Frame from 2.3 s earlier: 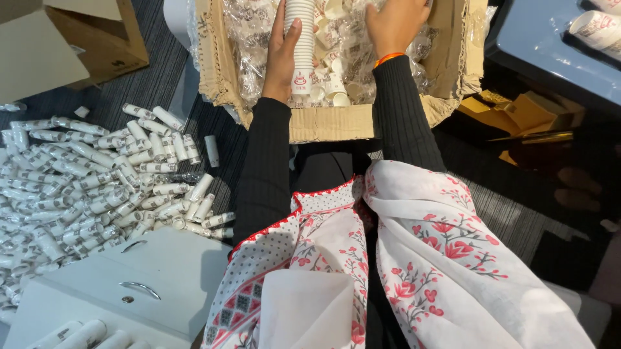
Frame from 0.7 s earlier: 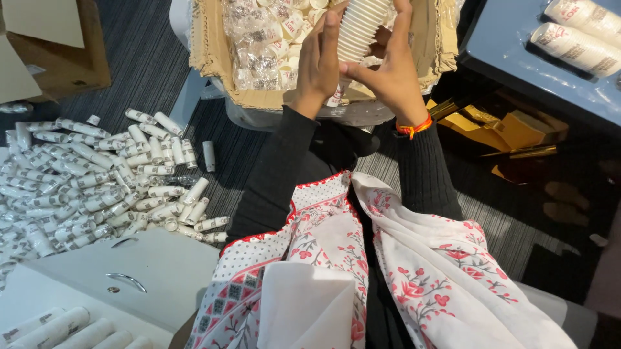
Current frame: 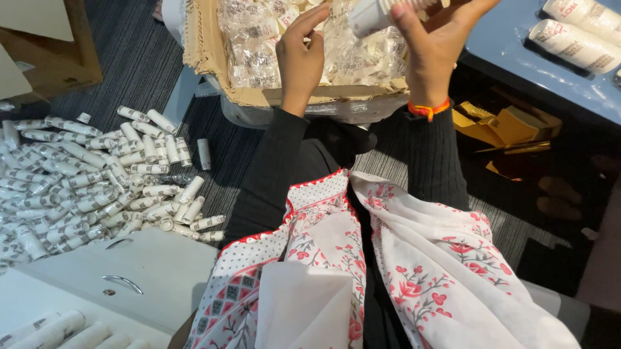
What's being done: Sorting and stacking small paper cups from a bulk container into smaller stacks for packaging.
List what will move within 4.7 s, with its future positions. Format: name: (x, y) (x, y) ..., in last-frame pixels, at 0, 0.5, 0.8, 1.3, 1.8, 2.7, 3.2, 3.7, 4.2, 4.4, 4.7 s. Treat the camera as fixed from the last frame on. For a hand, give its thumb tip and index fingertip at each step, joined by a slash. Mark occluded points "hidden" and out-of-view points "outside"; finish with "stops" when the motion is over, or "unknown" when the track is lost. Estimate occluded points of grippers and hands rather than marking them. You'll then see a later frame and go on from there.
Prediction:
tall stack of white paper cups: (393, 10) (371, 9) (358, 12) (359, 28) (348, 41) (318, 51) (359, 33) (549, 57) (556, 60) (555, 60) (554, 66)
left hand: (318, 32)/(325, 8) (333, 33)/outside (331, 30)/(339, 0) (343, 29)/(349, 4) (342, 13)/outside (336, 53)/(325, 25) (357, 43)/(362, 1) (511, 56)/(508, 21) (544, 29)/(518, 14) (539, 25)/(520, 14) (527, 31)/(523, 18)
right hand: (404, 19)/outside (346, 31)/outside (348, 36)/outside (349, 39)/(360, 7) (343, 54)/(351, 36) (330, 19)/(327, 1) (358, 42)/(360, 18) (597, 68)/(594, 66) (578, 63)/(609, 61) (579, 64)/(617, 63) (569, 70)/(618, 68)

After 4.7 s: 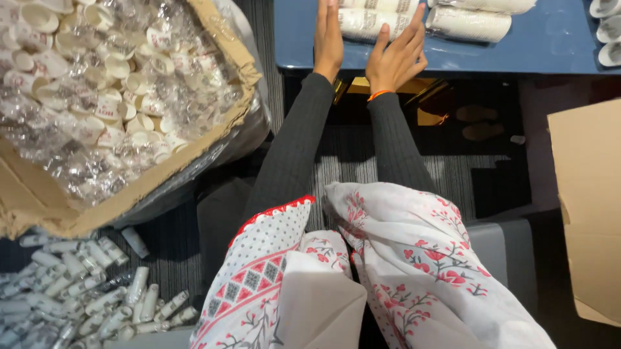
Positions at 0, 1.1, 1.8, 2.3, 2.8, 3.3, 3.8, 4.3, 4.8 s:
stack of white paper cups: hidden hidden (91, 91) (79, 93) (88, 100) (55, 101) (50, 107) (80, 101) (57, 112)
white paper cup with red print: hidden hidden hidden (123, 66) (76, 72) hidden hidden hidden hidden
clear plastic wrapper: hidden hidden hidden hidden hidden (159, 131) (111, 39) hidden hidden
left hand: (331, 3)/outside (96, 104)/(91, 95) (104, 95)/(75, 77) (101, 97)/(62, 80) (108, 101)/(48, 68) (78, 94)/(51, 85) (59, 95)/(36, 92) (102, 105)/(63, 90) (83, 104)/(54, 85)
right hand: (385, 26)/(423, 7) (150, 47)/(148, 42) (174, 60)/(172, 54) (124, 81)/(126, 87) (76, 60)/(62, 37) (123, 128)/(106, 101) (138, 28)/(136, 14) (159, 90)/(135, 75) (109, 41)/(101, 31)

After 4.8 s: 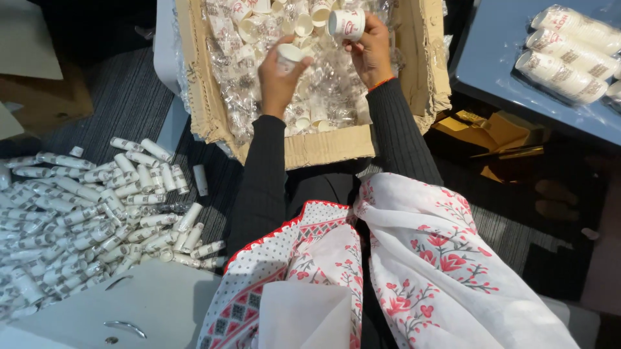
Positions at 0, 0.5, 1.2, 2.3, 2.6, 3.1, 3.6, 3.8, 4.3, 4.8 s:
stack of white paper cups: (286, 59) (306, 67) (299, 63) (298, 63) (302, 63) (300, 63) (300, 61) (299, 61) stops
white paper cup with red print: (346, 24) (313, 60) hidden hidden hidden hidden hidden hidden hidden hidden
few nested paper cups: hidden hidden hidden (341, 44) (338, 42) (325, 41) (311, 50) (310, 50) hidden hidden
left hand: (310, 61)/(294, 40) (325, 75)/(309, 36) (319, 65)/(303, 49) (315, 65)/(302, 45) (320, 67)/(307, 46) (319, 67)/(308, 45) (310, 59)/(301, 47) (308, 60)/(299, 50) stops
right hand: (351, 25)/(351, 16) (320, 63)/(310, 60) (351, 64)/(339, 50) (350, 47)/(341, 41) (351, 34)/(345, 29) (336, 43)/(345, 32) (317, 60)/(322, 47) (315, 59)/(319, 46) (310, 65)/(315, 56) (345, 38)/(340, 33)

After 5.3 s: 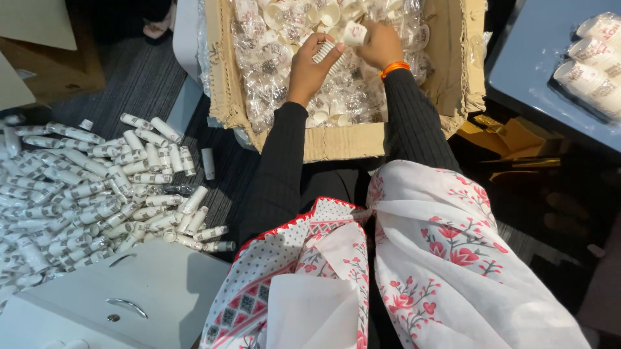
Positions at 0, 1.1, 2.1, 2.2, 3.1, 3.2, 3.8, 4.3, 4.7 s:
stack of white paper cups: (325, 55) (312, 49) (325, 48) (323, 49) (322, 52) (324, 53) (322, 51) (320, 67) (327, 71)
white paper cup with red print: hidden hidden hidden hidden (351, 20) (339, 28) hidden hidden hidden
left hand: (342, 48)/(332, 42) (325, 34)/(322, 32) (340, 38)/(336, 29) (338, 38)/(334, 29) (341, 46)/(330, 21) (343, 51)/(326, 21) (340, 52)/(329, 41) (327, 45)/(315, 33) (342, 56)/(330, 49)
right hand: (359, 53)/(360, 34) outside (368, 21)/(365, 3) (367, 14)/outside (359, 24)/(368, 10) (353, 34)/(362, 19) (345, 44)/(347, 39) (360, 38)/(364, 31) (382, 25)/(382, 13)

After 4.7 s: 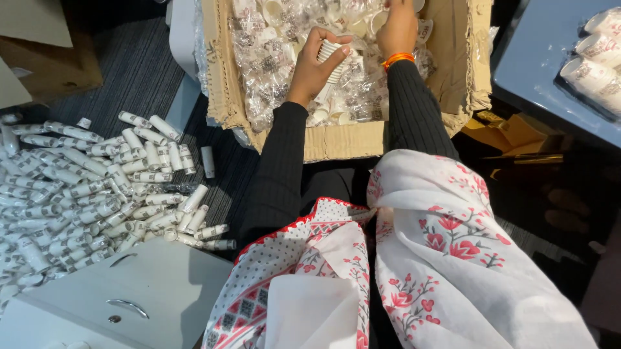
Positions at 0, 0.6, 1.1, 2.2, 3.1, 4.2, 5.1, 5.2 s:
stack of white paper cups: (331, 66) (323, 64) (319, 38) (329, 68) (322, 45) (313, 40) (305, 37) (306, 29)
left hand: (346, 51)/(335, 44) (345, 67)/(337, 36) (328, 16)/(320, 18) (338, 54)/(339, 35) (336, 34)/(326, 10) (328, 33)/(316, 6) (318, 29)/outside (317, 22)/outside
right hand: (387, 21)/(387, 8) (339, 50)/(331, 48) outside (354, 66)/(347, 45) outside outside (310, 14)/(306, 7) outside

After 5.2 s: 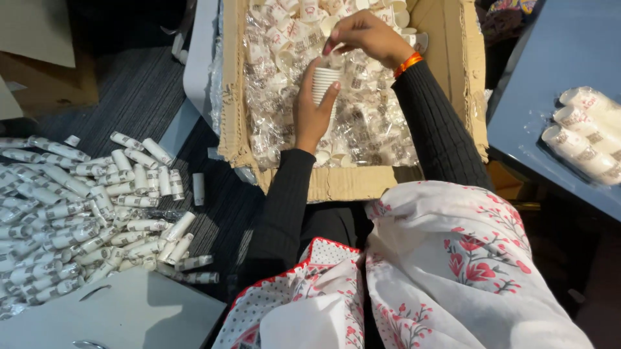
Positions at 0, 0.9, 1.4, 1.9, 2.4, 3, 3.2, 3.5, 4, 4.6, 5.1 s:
stack of white paper cups: (325, 89) (326, 96) (321, 98) (323, 90) (337, 99) (335, 95) (334, 95) (334, 94) (348, 92) (324, 94) (354, 104)
white paper cup with red print: hidden hidden hidden (344, 33) (366, 26) hidden hidden hidden hidden hidden hidden
few nested paper cups: hidden hidden hidden hidden hidden hidden hidden (327, 32) (363, 59) hidden hidden
left hand: (336, 85)/(315, 58) (342, 93)/(314, 58) (335, 84)/(311, 59) (335, 82)/(307, 51) (351, 91)/(327, 59) (350, 88)/(326, 60) (348, 85)/(328, 61) (348, 86)/(328, 61) (361, 96)/(338, 52) (329, 80)/(317, 55) (363, 103)/(349, 68)
right hand: (332, 34)/(326, 42) (337, 61)/(337, 55) (318, 46)/(324, 62) (350, 22)/(349, 18) (368, 37)/(368, 28) (352, 54)/(341, 55) (354, 59)/(337, 48) (334, 51)/(326, 37) (371, 50)/(363, 49) (377, 78)/(365, 68) (383, 62)/(387, 67)

